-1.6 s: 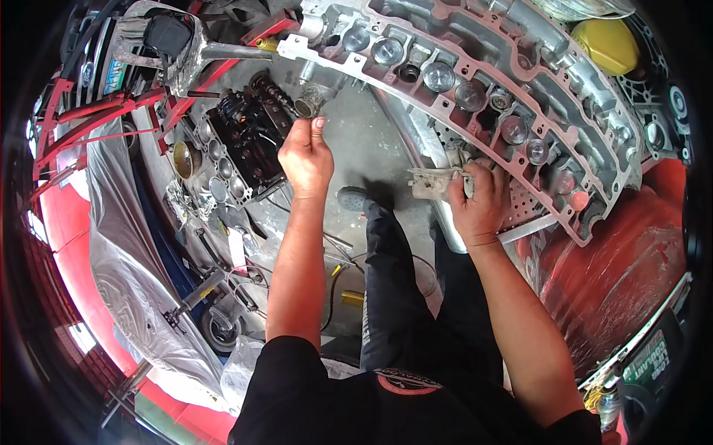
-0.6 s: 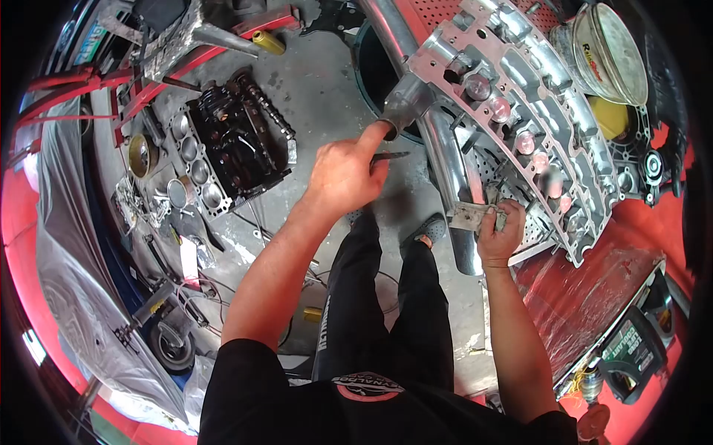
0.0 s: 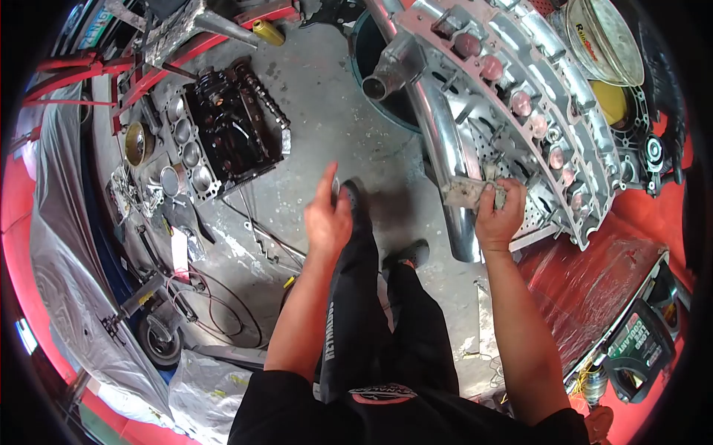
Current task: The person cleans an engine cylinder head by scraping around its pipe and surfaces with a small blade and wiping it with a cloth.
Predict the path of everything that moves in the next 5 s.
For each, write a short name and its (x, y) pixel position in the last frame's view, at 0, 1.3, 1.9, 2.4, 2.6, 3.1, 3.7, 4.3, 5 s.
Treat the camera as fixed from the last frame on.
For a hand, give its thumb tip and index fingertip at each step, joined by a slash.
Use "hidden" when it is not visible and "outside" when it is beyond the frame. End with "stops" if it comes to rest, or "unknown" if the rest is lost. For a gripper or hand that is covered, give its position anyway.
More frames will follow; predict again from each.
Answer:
small metal scraper blade: (336, 187) (342, 208) hidden hidden hidden hidden hidden hidden (298, 167)
dirty off-white cloth: (470, 194) (403, 192) (353, 197) (354, 189) (351, 192) (358, 197) (361, 180) (348, 141) (361, 232)
left hand: (343, 191)/(333, 168) (338, 223)/(330, 225) (327, 94)/(321, 91) (341, 84)/(336, 81) (347, 78)/(341, 76) (346, 86)/(342, 82) (345, 87)/(344, 76) (342, 92)/(338, 82) (287, 187)/(288, 179)
right hand: (489, 187)/(499, 183) (435, 197)/(432, 193) (360, 204)/(372, 212) (354, 186)/(370, 154) (352, 189)/(370, 158) (357, 197)/(372, 172) (359, 176)/(381, 136) (355, 139)/(380, 90) (370, 221)/(375, 201)

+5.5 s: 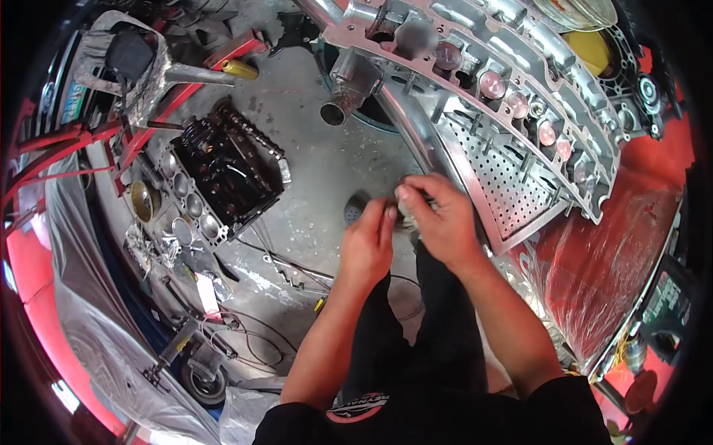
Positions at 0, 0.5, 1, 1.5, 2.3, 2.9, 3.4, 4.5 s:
small metal scraper blade: (393, 200) (352, 120) (354, 124) (354, 128) (359, 124) (364, 120) (345, 115) (346, 129)
dirty off-white cloth: (408, 214) (434, 194) (437, 193) (439, 189) (434, 188) (430, 187) stops
left hand: (387, 206)/(385, 201) (358, 132)/(363, 147) (365, 133)/(372, 150) (369, 138)/(373, 154) (336, 148)/(327, 151) (370, 131)/(396, 149) (349, 117)/(378, 133) (354, 135)/(375, 146)
right hand: (406, 192)/(408, 185) (449, 181)/(452, 169) (447, 179)/(450, 168) (448, 183)/(450, 171) (418, 191)/(416, 178) (441, 184)/(445, 168) stops

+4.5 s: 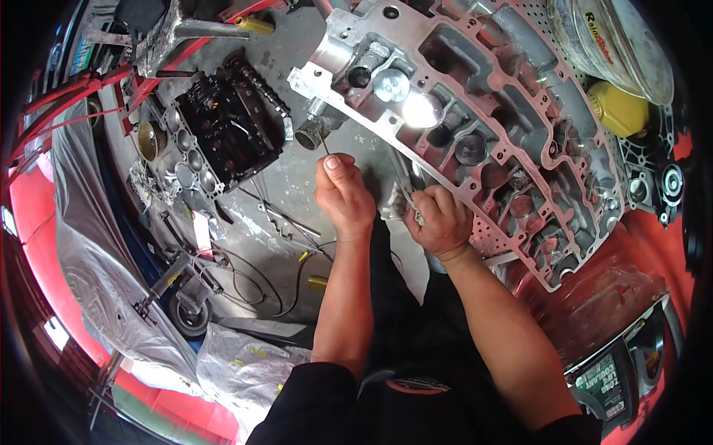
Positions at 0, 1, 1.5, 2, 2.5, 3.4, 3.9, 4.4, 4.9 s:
small metal scraper blade: (325, 145) (275, 208) (292, 137) (301, 120) (303, 113) (322, 133) (319, 139) (306, 141) (308, 133)
dirty off-white cloth: (397, 205) (340, 221) (457, 210) (459, 211) (424, 252) stops
left hand: (329, 154)/(352, 162) (271, 220)/(274, 222) (282, 118)/(282, 108) (274, 110)/(288, 110) (266, 122)/(297, 121) (274, 121)/(299, 111) (273, 119)/(298, 112) (274, 125)/(292, 114) (280, 120)/(300, 113)
right hand: (413, 211)/(414, 198) (356, 223)/(351, 215) (462, 225)/(470, 215) (461, 227)/(472, 214) (466, 228)/(478, 217) (468, 230)/(481, 220) (466, 227)/(484, 218) (466, 228)/(484, 218) (467, 226)/(490, 216)

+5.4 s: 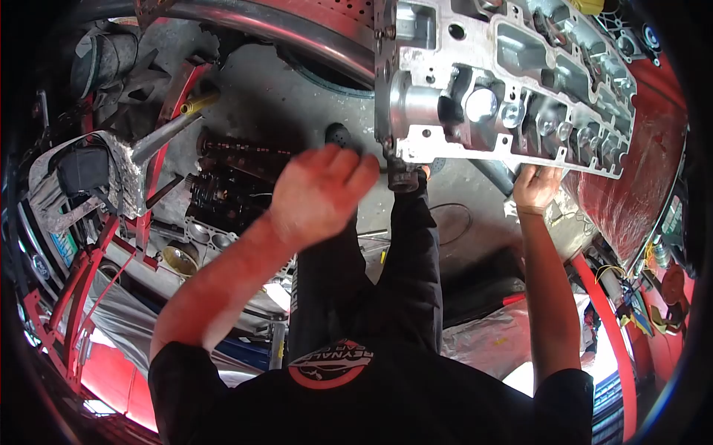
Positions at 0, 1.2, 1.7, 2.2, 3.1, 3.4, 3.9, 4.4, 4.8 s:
small metal scraper blade: (390, 170) (397, 170) (401, 171) (406, 171) (329, 228) (371, 264) (350, 232) (329, 200) (313, 176)
dirty off-white cloth: (510, 205) (513, 204) (515, 199) (516, 206) (523, 208) (427, 262) (344, 152) (385, 104) (367, 166)
left hand: (351, 184)/(369, 165) (352, 191)/(369, 172) (353, 186)/(366, 168) (357, 188)/(378, 170) (350, 233)/(347, 224) (391, 274)/(392, 258) (290, 149)/(283, 149) (358, 178)/(366, 167) (359, 171)/(362, 154)
right hand: (533, 160)/(548, 144) (535, 162)/(550, 138) (536, 160)/(546, 139) (535, 162)/(542, 146) (550, 194)/(544, 185) (465, 266)/(463, 250) (435, 165)/(433, 168) (407, 197)/(430, 167) (407, 212)/(411, 191)

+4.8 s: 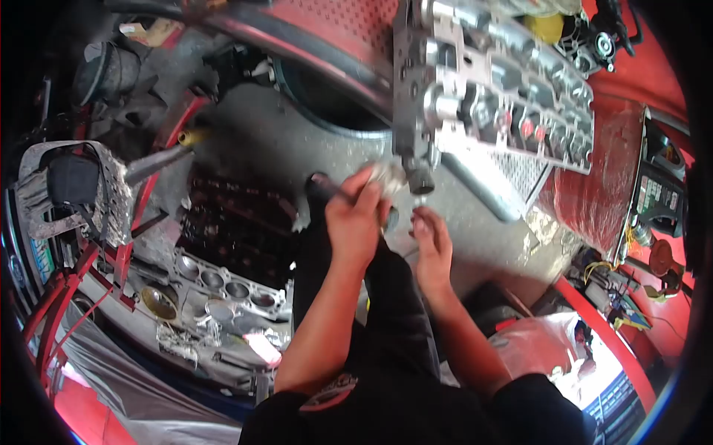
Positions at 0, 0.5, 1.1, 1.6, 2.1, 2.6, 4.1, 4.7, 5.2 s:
small metal scraper blade: (334, 190) (380, 231) (392, 174) (398, 174) (403, 190) (389, 170) (408, 177) (425, 188) (433, 190)
dirty off-white cloth: (384, 180) (378, 210) (389, 263) (381, 277) (380, 275) (381, 277) (417, 239) (433, 203) (392, 225)
left hand: (378, 185)/(379, 170) (388, 239)/(388, 231) (369, 188)/(373, 181) (372, 174)/(375, 165) (372, 194)/(371, 180) (370, 166)/(359, 167) (406, 177)/(387, 176) (421, 199)/(412, 194) (432, 198)/(424, 194)
right hand: (417, 225)/(417, 208) (403, 218)/(394, 212) (406, 269)/(402, 269) (392, 281)/(391, 281) (393, 278)/(391, 278) (393, 279)/(391, 279) (424, 247)/(417, 244) (429, 226)/(435, 212) (399, 249)/(401, 230)

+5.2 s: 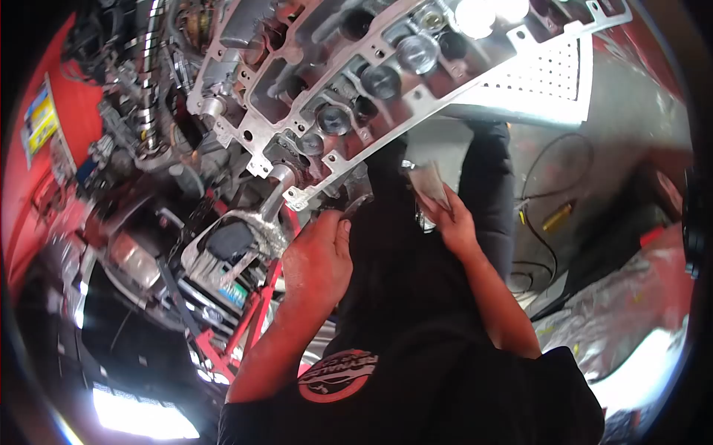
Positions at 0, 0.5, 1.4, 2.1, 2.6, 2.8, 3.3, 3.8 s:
small metal scraper blade: (354, 207) (360, 213) (359, 210) (401, 212) (333, 210) hidden hidden hidden
dirty off-white cloth: (429, 187) (506, 173) (491, 113) (496, 111) (489, 123) (491, 127) (450, 143) (369, 204)
left hand: (345, 223)/(340, 222) (360, 226)/(359, 219) (370, 219)/(371, 219) (407, 229)/(400, 215) (322, 225)/(324, 209) (319, 221)/(329, 205) (335, 223)/(334, 209) (326, 203)/(322, 197)
right hand: (444, 209)/(443, 186) (525, 165)/(542, 165) (496, 93)/(517, 94) (501, 85)/(500, 75) (500, 86)/(491, 57) (508, 82)/(499, 64) (456, 140)/(443, 127) (377, 181)/(377, 177)

